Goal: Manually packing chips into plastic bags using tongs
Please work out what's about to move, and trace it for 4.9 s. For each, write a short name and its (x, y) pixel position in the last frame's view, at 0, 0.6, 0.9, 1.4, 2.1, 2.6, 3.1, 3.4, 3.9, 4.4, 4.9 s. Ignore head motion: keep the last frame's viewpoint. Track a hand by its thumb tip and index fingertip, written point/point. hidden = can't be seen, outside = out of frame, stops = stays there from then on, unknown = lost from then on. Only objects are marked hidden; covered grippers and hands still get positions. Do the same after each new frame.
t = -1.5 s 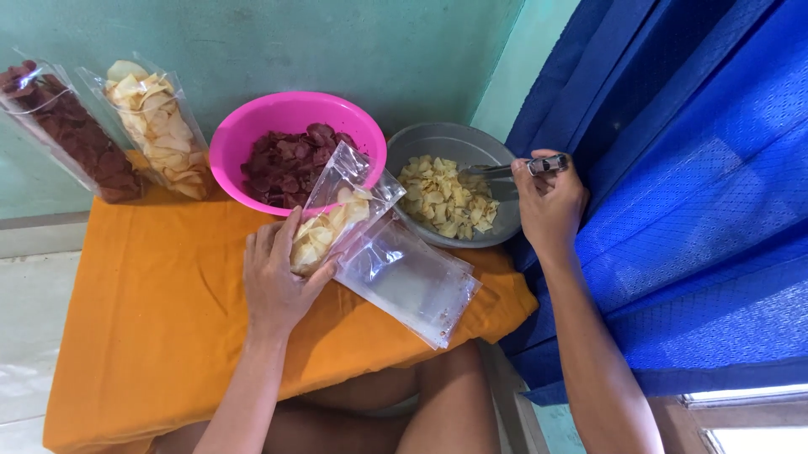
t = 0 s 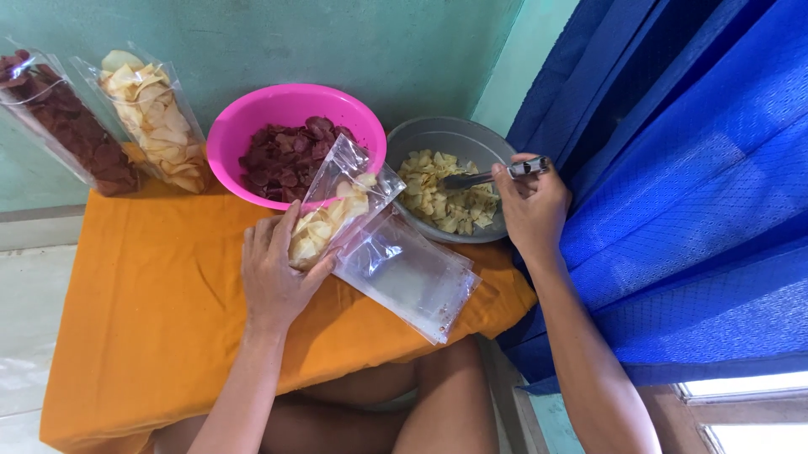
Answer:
metal tongs: (495, 174) (497, 180) (510, 159) (495, 153) (476, 188) (454, 205) stops
clear plastic bag partly filled with yellow chips: (341, 207) (342, 208) (340, 208) (351, 213) (316, 213) (235, 238) (253, 245) (259, 234) (227, 237) (199, 222) (250, 234)
stack of empty clear plastic bags: (407, 275) (407, 275) (407, 275) (407, 275) (407, 275) (385, 270) (393, 284) stops
left hand: (337, 253)/(299, 205) (338, 254)/(299, 206) (336, 250)/(298, 206) (337, 256)/(307, 203) (337, 252)/(268, 192) (272, 255)/(228, 242) (285, 284)/(212, 224) (265, 282)/(227, 247) (266, 286)/(237, 250) (271, 265)/(184, 199) (291, 281)/(224, 236)
right hand: (491, 168)/(508, 160) (501, 171)/(515, 165) (540, 147)/(548, 143) (527, 143)/(539, 141) (479, 209)/(493, 194) (375, 306)/(362, 265) (283, 305)/(297, 234) (275, 296)/(282, 248) (289, 293)/(278, 240) (291, 296)/(283, 243) (282, 290)/(270, 246)

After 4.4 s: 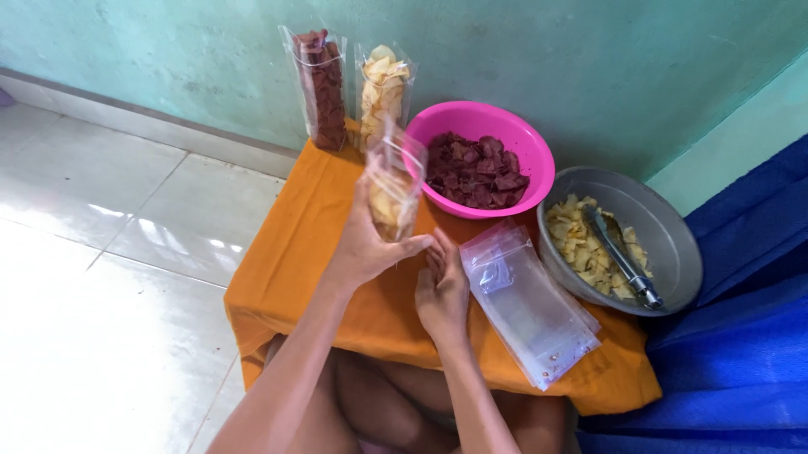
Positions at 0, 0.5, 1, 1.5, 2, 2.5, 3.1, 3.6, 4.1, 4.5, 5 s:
clear plastic bag partly filled with yellow chips: (394, 187) (417, 210) (406, 217) (408, 206) (412, 207) (420, 214) (424, 225) (418, 207) (434, 220) (417, 219) (430, 225)
left hand: (432, 242)/(389, 165) (433, 262)/(393, 204) (425, 258)/(403, 200) (434, 267)/(391, 175) (441, 251)/(402, 220) (428, 244)/(405, 216) (394, 239)/(376, 192) (437, 255)/(415, 199) (455, 264)/(423, 205) (447, 259)/(414, 203) (459, 274)/(395, 199)
right hand: (424, 275)/(436, 228) (423, 266)/(429, 226) (426, 270)/(435, 231) (428, 272)/(440, 232) (428, 273)/(442, 231) (410, 265)/(428, 235) (392, 269)/(430, 239) (401, 266)/(448, 229) (403, 272)/(434, 241) (456, 289)/(475, 256) (479, 268)/(473, 238)

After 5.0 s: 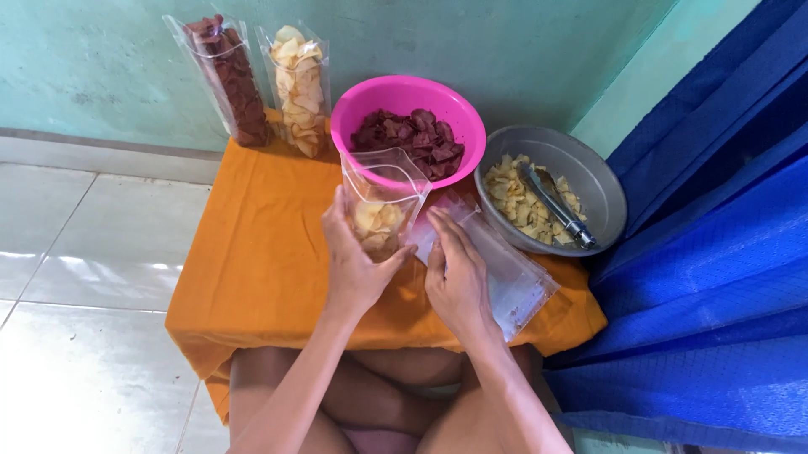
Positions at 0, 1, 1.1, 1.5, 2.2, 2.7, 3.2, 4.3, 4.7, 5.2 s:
metal tongs: (557, 206) (602, 168) (608, 161) (627, 158) (675, 163) (643, 165) (630, 167) (648, 168) (627, 168) (600, 153)
clear plastic bag partly filled with yellow chips: (381, 208) (500, 130) (515, 134) (513, 144) (474, 191) (472, 192) (471, 192) (475, 196) (471, 184) (463, 185)
left hand: (419, 251)/(342, 189) (510, 186)/(468, 116) (518, 185)/(481, 117) (511, 187)/(479, 126) (460, 238)/(443, 179) (458, 235)/(440, 178) (460, 232)/(438, 180) (463, 238)/(443, 184) (466, 225)/(438, 173) (459, 225)/(429, 176)
right hand: (437, 242)/(425, 213) (594, 163)/(617, 151) (598, 148)/(622, 141) (630, 152)/(655, 144) (696, 163)/(710, 157) (651, 163)/(670, 157) (638, 163)/(651, 159) (675, 165)/(681, 162) (631, 166)/(651, 160) (598, 153)/(611, 146)

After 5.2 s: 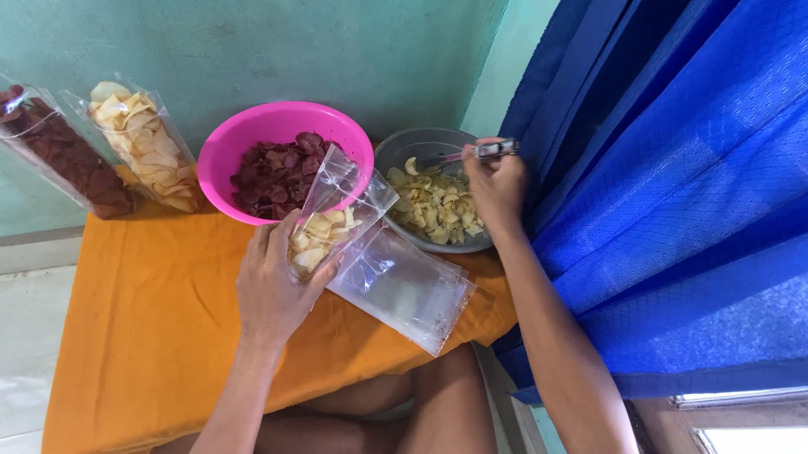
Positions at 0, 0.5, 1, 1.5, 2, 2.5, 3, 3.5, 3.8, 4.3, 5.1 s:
metal tongs: (467, 154) (465, 159) (476, 155) (496, 157) (446, 193) (494, 166) (443, 179) (484, 167) (475, 168) (478, 187) (489, 189)
left hand: (343, 259)/(297, 217) (342, 269)/(304, 221) (342, 265)/(302, 221) (343, 270)/(307, 224) (341, 268)/(301, 224) (342, 277)/(306, 226) (334, 272)/(297, 225) (337, 275)/(302, 227) (334, 274)/(300, 225) (334, 274)/(301, 227) (342, 274)/(308, 225)
right hand: (465, 154)/(476, 144) (485, 152)/(497, 141) (474, 151)/(482, 147) (521, 151)/(535, 144) (443, 191)/(460, 175) (515, 160)/(526, 152) (438, 184)/(456, 167) (503, 163)/(517, 152) (487, 161)/(504, 154) (479, 183)/(491, 172) (483, 188)/(500, 173)

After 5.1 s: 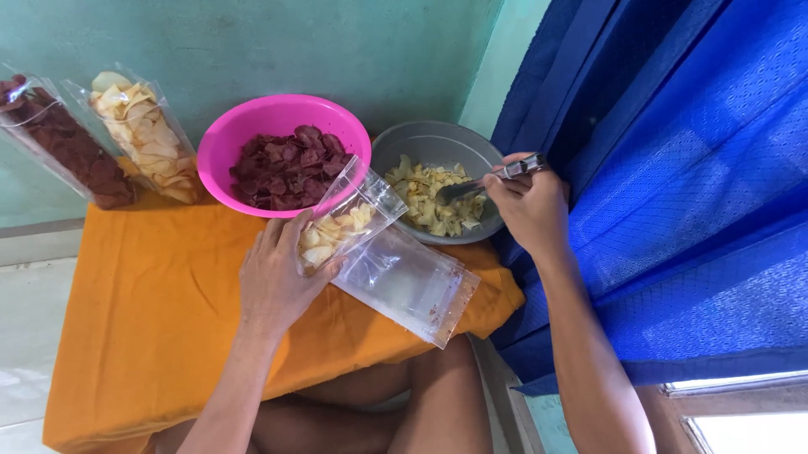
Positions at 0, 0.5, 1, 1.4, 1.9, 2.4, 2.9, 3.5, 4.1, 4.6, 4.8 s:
metal tongs: (491, 179) (507, 166) (492, 156) (473, 173) (471, 163) (444, 207) (412, 222) stops
clear plastic bag partly filled with yellow chips: (347, 218) (349, 220) (352, 220) (349, 220) (347, 221) (257, 237) (247, 246) (227, 246) (233, 254) (238, 232) (227, 241)
left hand: (343, 264)/(309, 215) (347, 265)/(312, 214) (347, 266)/(314, 213) (345, 267)/(312, 215) (344, 266)/(310, 216) (293, 264)/(233, 249) (278, 293)/(232, 253) (280, 297)/(184, 226) (272, 305)/(226, 258) (268, 289)/(226, 243) (273, 278)/(198, 226)
right hand: (485, 179)/(502, 164) (511, 161)/(526, 150) (503, 148)/(519, 143) (464, 176)/(478, 164) (494, 152)/(505, 146) (446, 222)/(455, 212) (376, 253)/(387, 224) (232, 309)/(253, 239) (269, 269)/(258, 259) (270, 262)/(261, 266) (264, 276)/(251, 271)

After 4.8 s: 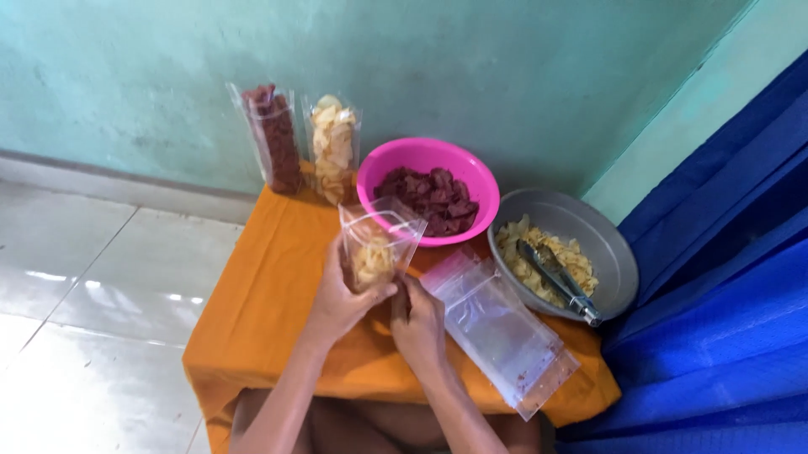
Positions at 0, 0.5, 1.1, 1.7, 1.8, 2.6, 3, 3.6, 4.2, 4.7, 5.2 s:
metal tongs: (559, 281) (559, 281) (559, 281) (559, 281) (559, 281) (559, 281) (559, 281) (591, 238) (638, 267) (622, 279) (666, 267)
clear plastic bag partly filled with yellow chips: (377, 248) (376, 250) (369, 251) (379, 255) (376, 254) (369, 249) (372, 249) (462, 260) (439, 253) (437, 250) (434, 246)
left hand: (405, 291)/(357, 230) (407, 298)/(347, 234) (404, 299)/(365, 257) (406, 299)/(360, 250) (412, 293)/(327, 235) (397, 279)/(353, 239) (397, 289)/(368, 250) (468, 310)/(441, 239) (455, 303)/(425, 243) stops
right hand: (396, 286)/(387, 279) (396, 292)/(390, 281) (394, 288)/(389, 281) (396, 293)/(395, 288) (395, 294)/(392, 289) (388, 296)/(387, 285) (433, 285)/(433, 272) (595, 242)/(620, 230) (639, 247)/(663, 255) (614, 271)/(637, 271) (652, 254)/(672, 260)

